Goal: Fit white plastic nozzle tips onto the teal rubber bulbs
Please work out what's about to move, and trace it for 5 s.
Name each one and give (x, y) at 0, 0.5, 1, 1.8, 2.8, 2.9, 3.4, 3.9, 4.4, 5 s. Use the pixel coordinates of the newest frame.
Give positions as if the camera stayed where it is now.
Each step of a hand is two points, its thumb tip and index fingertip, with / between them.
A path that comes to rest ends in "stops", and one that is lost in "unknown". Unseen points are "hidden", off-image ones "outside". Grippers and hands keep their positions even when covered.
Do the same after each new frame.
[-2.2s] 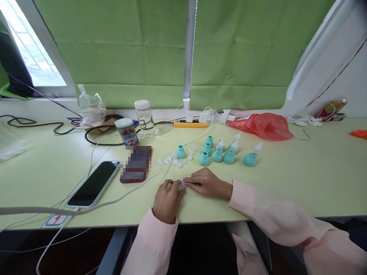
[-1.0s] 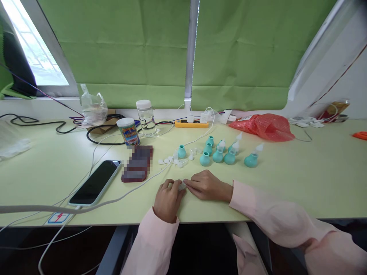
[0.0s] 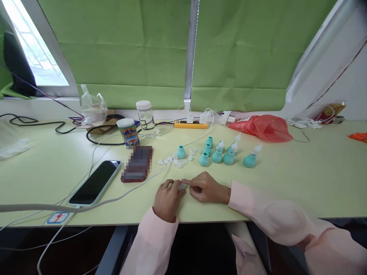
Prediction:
teal rubber bulb: (204, 160) (204, 160) (196, 176) (194, 183) (197, 186) (197, 186) (197, 187) (196, 189) (200, 192) (189, 188)
clear plastic nozzle base: (183, 186) (184, 185) (174, 179) (180, 179) (183, 188) (183, 187) (183, 188) (184, 191) (188, 192) (174, 181)
left hand: (181, 189)/(182, 184) (181, 189)/(185, 180) (177, 184)/(183, 171) (178, 186)/(178, 183) (183, 190)/(180, 194) (181, 187)/(178, 191) (184, 191)/(182, 185) (186, 195)/(186, 189) (189, 196)/(193, 190) (178, 183)/(180, 177)
right hand: (192, 187)/(180, 181) (202, 158)/(209, 152) (196, 182)/(192, 172) (193, 190)/(188, 182) (194, 190)/(191, 186) (194, 190)/(191, 186) (194, 191)/(192, 188) (194, 200)/(192, 194) (197, 202)/(195, 198) (183, 200)/(177, 184)

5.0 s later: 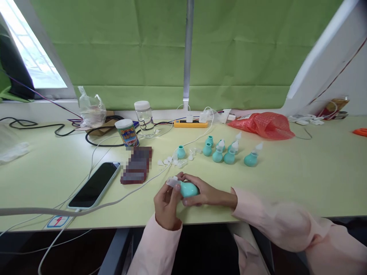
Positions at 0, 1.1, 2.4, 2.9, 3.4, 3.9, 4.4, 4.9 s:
teal rubber bulb: (189, 189) (173, 199) (206, 170) (228, 165) stops
clear plastic nozzle base: (173, 183) (181, 186) (213, 158) (232, 156) stops
white plastic nozzle tip: hidden (186, 177) (217, 152) (234, 151) stops
left hand: (177, 184)/(179, 178) (185, 191)/(181, 182) (184, 193)/(180, 177) (182, 190)/(183, 183) (183, 191)/(186, 186) stops
right hand: (183, 201)/(177, 185) (191, 183)/(184, 175) (218, 151)/(218, 152) (232, 148)/(235, 152) (184, 164)/(183, 160) (176, 167)/(173, 164) (177, 168)/(178, 169) (181, 165)/(181, 165)

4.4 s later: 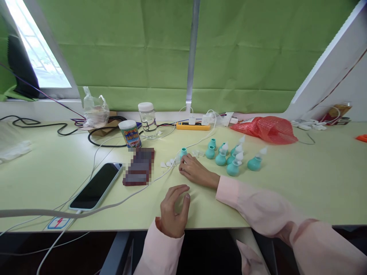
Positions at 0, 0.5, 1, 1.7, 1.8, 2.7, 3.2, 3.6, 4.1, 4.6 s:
clear plastic nozzle base: hidden hidden (186, 183) (190, 190) (191, 189) (182, 188) stops
left hand: (187, 195)/(191, 190) (187, 196)/(190, 190) (186, 190)/(183, 179) (184, 191)/(186, 184) (189, 192)/(189, 182) (183, 193)/(175, 177) (182, 192)/(170, 175) (181, 192)/(176, 179) stops
right hand: (180, 170)/(181, 172) (185, 167)/(184, 168) (184, 180)/(183, 182) (181, 181)/(181, 183) (180, 180)/(182, 182) (182, 186)/(181, 186) (183, 187)/(179, 185) (182, 188)/(179, 186) (181, 188)/(177, 188) (181, 188)/(180, 184)

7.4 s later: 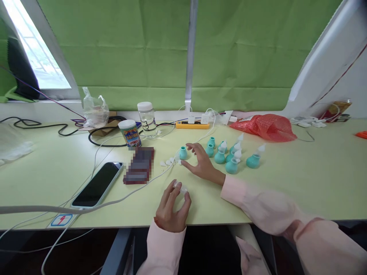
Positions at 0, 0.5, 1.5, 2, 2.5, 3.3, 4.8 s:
teal rubber bulb: (183, 154) (184, 152) (198, 188) (196, 188) (198, 192) (176, 204) (182, 204)
clear plastic nozzle base: (181, 189) (179, 188) (185, 191) (185, 191) (189, 197) (171, 186) (190, 192)
white plastic nozzle tip: hidden hidden (181, 162) (181, 162) (181, 162) (180, 162) (194, 184)
left hand: (185, 194)/(185, 186) (185, 195)/(175, 181) (187, 194)/(184, 188) (187, 196)/(185, 188) (192, 201)/(196, 193) (173, 187)/(173, 182) (194, 198)/(193, 183)
right hand: (183, 162)/(185, 147) (184, 153)/(183, 146) (196, 188)/(190, 187) (193, 191)/(190, 190) (198, 205)/(193, 200) (181, 165)/(183, 159) (198, 189)/(195, 186)

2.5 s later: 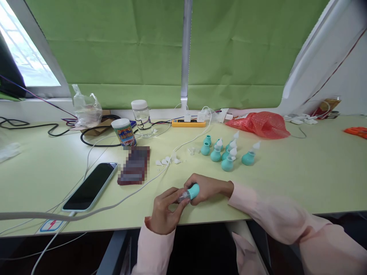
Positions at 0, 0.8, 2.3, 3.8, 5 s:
teal rubber bulb: (194, 191) (171, 204) (177, 204) (172, 141) (174, 141)
clear plastic nozzle base: (185, 196) (165, 187) (185, 192) hidden (173, 133)
white plastic nozzle tip: (177, 161) (176, 161) (189, 184) (172, 131) (173, 129)
left hand: (188, 200)/(192, 192) (169, 187)/(168, 182) (189, 198)/(188, 182) (185, 195)/(188, 186) (183, 192)/(183, 187)
right hand: (194, 204)/(189, 200) (178, 164)/(179, 158) (194, 189)/(191, 185) (171, 141)/(172, 139) (182, 187)/(184, 192)

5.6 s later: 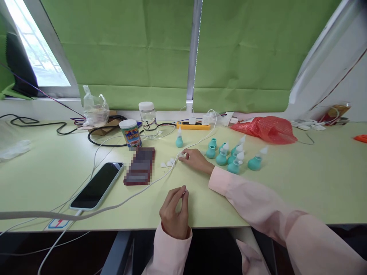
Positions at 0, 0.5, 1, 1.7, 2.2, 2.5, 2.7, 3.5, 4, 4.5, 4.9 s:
teal rubber bulb: (211, 153) (211, 153) (211, 153) (211, 153) (211, 153) (211, 153) (211, 153) (204, 168) (199, 179) (196, 181) (199, 185)
clear plastic nozzle base: (182, 156) (189, 186) (190, 187) (192, 189) (189, 191) (189, 193) (188, 195) (182, 195) (173, 187) (175, 185) (182, 185)
left hand: (186, 194)/(188, 188) (184, 191)/(186, 183) (186, 193)/(189, 182) (194, 196)/(193, 180) (182, 189)/(187, 182) (188, 192)/(189, 183) (186, 194)/(188, 185) (187, 196)/(185, 187) (172, 187)/(171, 185) (171, 183)/(171, 184) (177, 188)/(179, 185)
right hand: (180, 158)/(182, 155) (191, 191)/(188, 184) (191, 194)/(188, 187) (193, 192)/(191, 190) (191, 196)/(186, 188) (192, 200)/(185, 194) (191, 202)/(185, 196) (211, 155)/(204, 150) (199, 183)/(187, 164) (190, 190)/(187, 181) (192, 190)/(190, 185)

